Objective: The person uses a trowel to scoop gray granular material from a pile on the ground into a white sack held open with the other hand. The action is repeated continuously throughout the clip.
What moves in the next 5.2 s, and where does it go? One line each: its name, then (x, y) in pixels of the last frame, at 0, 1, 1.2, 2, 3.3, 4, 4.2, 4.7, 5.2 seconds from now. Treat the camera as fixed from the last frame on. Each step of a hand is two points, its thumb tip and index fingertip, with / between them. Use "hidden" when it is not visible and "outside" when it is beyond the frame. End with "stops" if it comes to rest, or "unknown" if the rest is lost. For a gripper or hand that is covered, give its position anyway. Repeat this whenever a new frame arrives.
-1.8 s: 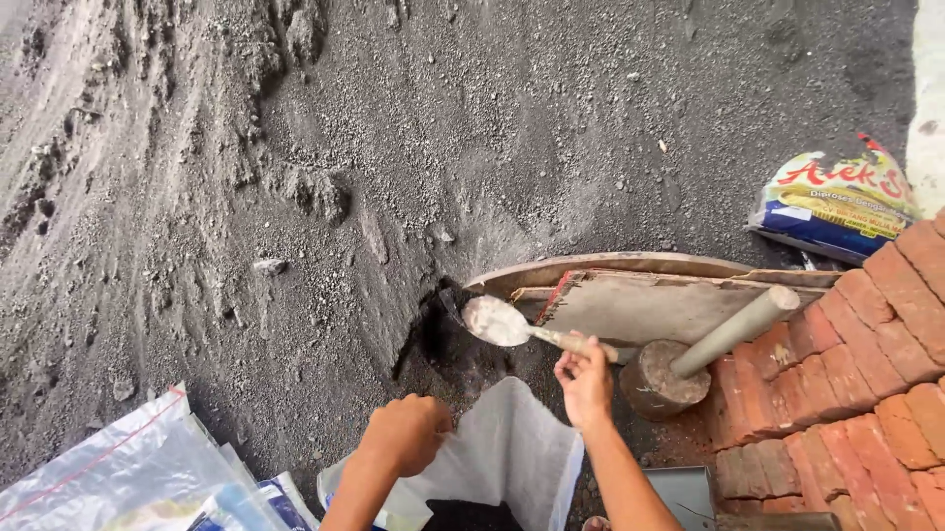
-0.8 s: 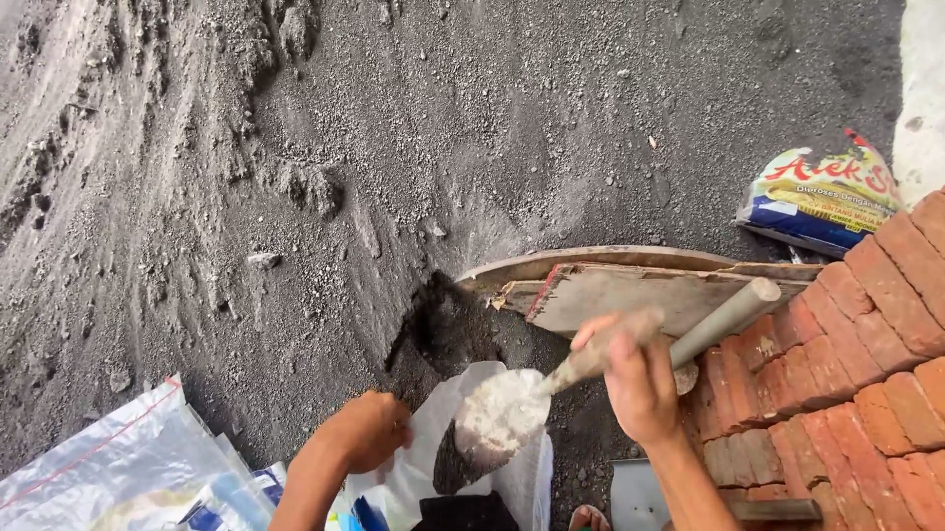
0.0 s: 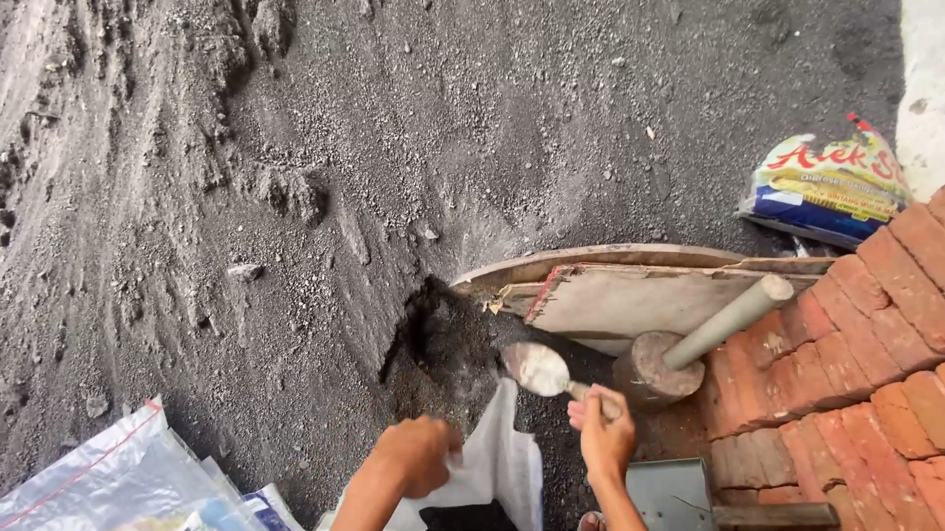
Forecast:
metal trowel with wooden handle: (558, 381) (536, 376) (530, 355) (547, 423) (518, 336) (471, 380) (469, 377) (497, 341) (501, 384)
open white woven sack with blue print: (472, 479) (451, 484) (452, 483) (447, 500) (466, 480) (482, 475) (474, 470) (468, 483) (451, 499)
left hand: (431, 468)/(455, 461) (433, 447)/(413, 442) (436, 439)/(417, 440) (386, 420)/(385, 440) (449, 485)/(426, 451) (425, 472)/(432, 480) (412, 459)/(421, 462) (443, 457)/(442, 457) (397, 434)/(411, 442)
right hand: (592, 395)/(592, 387) (592, 400)/(571, 396) (604, 392)/(575, 382) (688, 367)/(634, 392) (617, 349)/(580, 349) (512, 398)/(509, 391) (529, 396)/(516, 407) (591, 363)/(559, 357) (637, 389)/(585, 388)

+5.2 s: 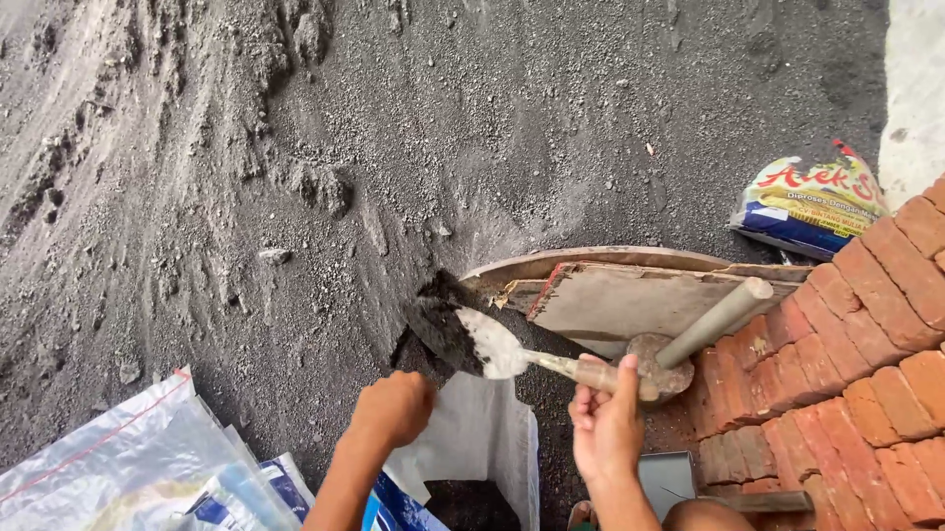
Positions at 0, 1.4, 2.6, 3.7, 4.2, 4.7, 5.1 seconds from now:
metal trowel with wooden handle: (511, 354) (597, 393) (362, 329) (391, 377) (365, 444) (389, 482) (414, 476)
open white woven sack with blue print: (461, 460) (467, 457) (457, 435) (469, 426) (473, 442) (478, 442) (463, 429)
left hand: (415, 399)/(426, 410) (452, 405)/(453, 409) (359, 380)/(352, 388) (374, 407)/(376, 425) (306, 499)/(306, 477) (365, 511)/(348, 514) (375, 497)/(378, 478)
right hand: (631, 360)/(585, 360) (743, 378)/(694, 379) (504, 411)/(526, 352) (528, 389)/(526, 359) (500, 383)/(514, 353) (544, 383)/(531, 396) (491, 383)/(511, 327)

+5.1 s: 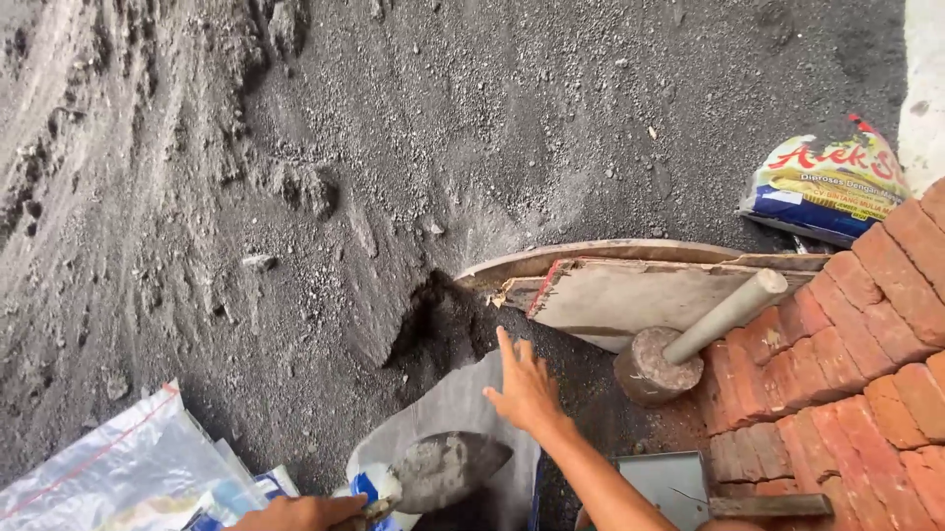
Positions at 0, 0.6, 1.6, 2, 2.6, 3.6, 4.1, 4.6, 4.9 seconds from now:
metal trowel with wooden handle: (405, 490) (337, 369) (397, 392) (369, 380) (377, 477) (503, 369) (561, 339) (537, 361) (534, 368)
open white woven sack with blue print: (458, 435) (441, 448) (461, 431) (457, 441) (494, 452) (481, 451) (480, 431) (491, 456) (457, 479)
left hand: (363, 515)/(367, 492) (292, 429)/(308, 408) (390, 416)/(382, 412) (335, 436)/(341, 418) outside/(341, 503) (447, 377)/(439, 419) (443, 389)/(428, 382) (412, 451)/(398, 458) (410, 460)/(417, 468)
right hand: (487, 386)/(507, 326) (483, 400)/(490, 329) (510, 378)/(505, 388) (509, 381)/(516, 359) (513, 389)/(511, 395) (527, 373)/(508, 374) (572, 325)/(560, 341) (558, 359)/(551, 353) (558, 372)/(549, 364)

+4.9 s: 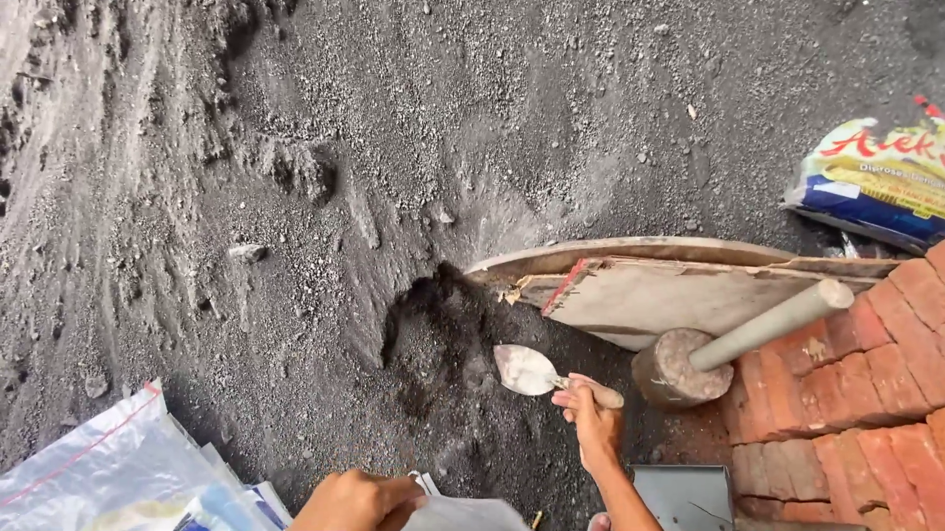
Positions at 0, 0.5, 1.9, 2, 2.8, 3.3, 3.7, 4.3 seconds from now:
metal trowel with wooden handle: (548, 379) (530, 371) (455, 480) (436, 494) (591, 333) (526, 367) (496, 376) (504, 348)
open white woven sack with blue print: (461, 515) (459, 471) (419, 520) (409, 516) (444, 474) (471, 469) (458, 478) (444, 488)
left hand: (409, 492)/(416, 500) (439, 445)/(422, 432) (391, 435)/(397, 457) (387, 440)/(388, 466) (431, 418)/(402, 391) (439, 470)/(429, 455) (412, 458)/(411, 474) (398, 456)/(389, 471)
right hand: (575, 385)/(565, 375) (571, 381)/(561, 373) (458, 465)/(469, 490) (436, 502)/(448, 498) (688, 302)/(660, 309) (552, 368)/(541, 370) (531, 386)/(521, 377) (597, 335)/(566, 339)

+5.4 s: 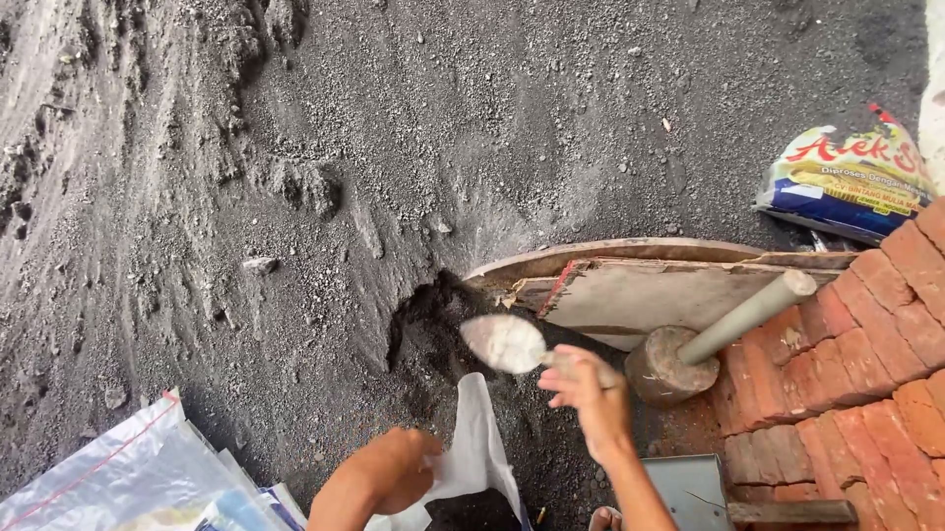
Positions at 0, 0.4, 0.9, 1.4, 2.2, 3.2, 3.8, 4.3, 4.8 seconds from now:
metal trowel with wooden handle: (534, 353) (466, 372) (476, 374) (489, 343) (532, 428) (555, 478) (597, 459) (559, 347) (497, 377)
open white woven sack with blue print: (470, 472) (463, 450) (456, 467) (454, 479) (445, 496) (466, 491) (443, 490) (475, 480) (466, 461)
left hand: (421, 468)/(439, 469) (448, 454)/(422, 449) (417, 457)/(414, 469) (424, 443)/(405, 469) (392, 417)/(388, 438) (442, 420)/(438, 436) (437, 430)/(445, 440) (445, 456)/(476, 457) (448, 457)/(424, 452)
right hand: (573, 361)/(557, 348) (499, 383)/(483, 377) (537, 378)/(511, 374) (571, 369)/(532, 353) (648, 404)/(591, 418) (618, 441)/(579, 464) (710, 430)/(657, 437) (608, 370)/(593, 358) (522, 395)/(515, 383)

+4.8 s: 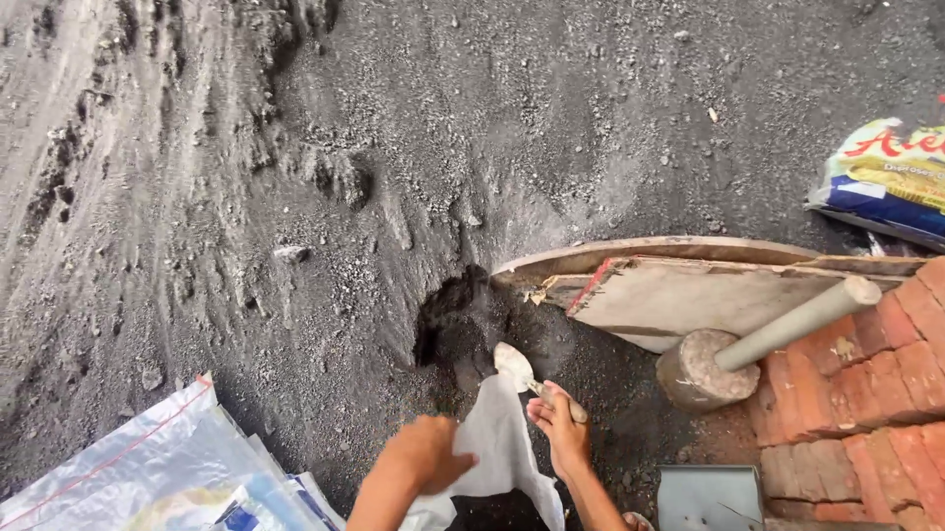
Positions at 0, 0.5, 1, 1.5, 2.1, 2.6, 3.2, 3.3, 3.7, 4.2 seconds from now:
metal trowel with wooden handle: (526, 378) (525, 378) (543, 366) (537, 428) (573, 499) (598, 530) (615, 345) (596, 327) (559, 388) (511, 382)
open white woven sack with blue print: (495, 465) (498, 483) (500, 486) (478, 498) (485, 508) (508, 510) (492, 486) (493, 485) (497, 474) (506, 472)
left hand: (476, 459)/(451, 453) (463, 477)/(461, 470) (486, 459)/(463, 466) (444, 429)/(444, 454) (435, 410)/(432, 438) (474, 440)/(450, 465) (501, 424)/(478, 377) (482, 440)/(495, 410) (443, 457)/(470, 474) (499, 508)/(458, 496)
right hand: (552, 398)/(544, 385) (578, 398)/(558, 388) (628, 414)/(590, 387) (629, 493)/(588, 457) (697, 484)/(632, 486) outside (756, 365)/(695, 359) (679, 349)/(647, 338) (588, 400)/(579, 385) (546, 401)/(537, 389)

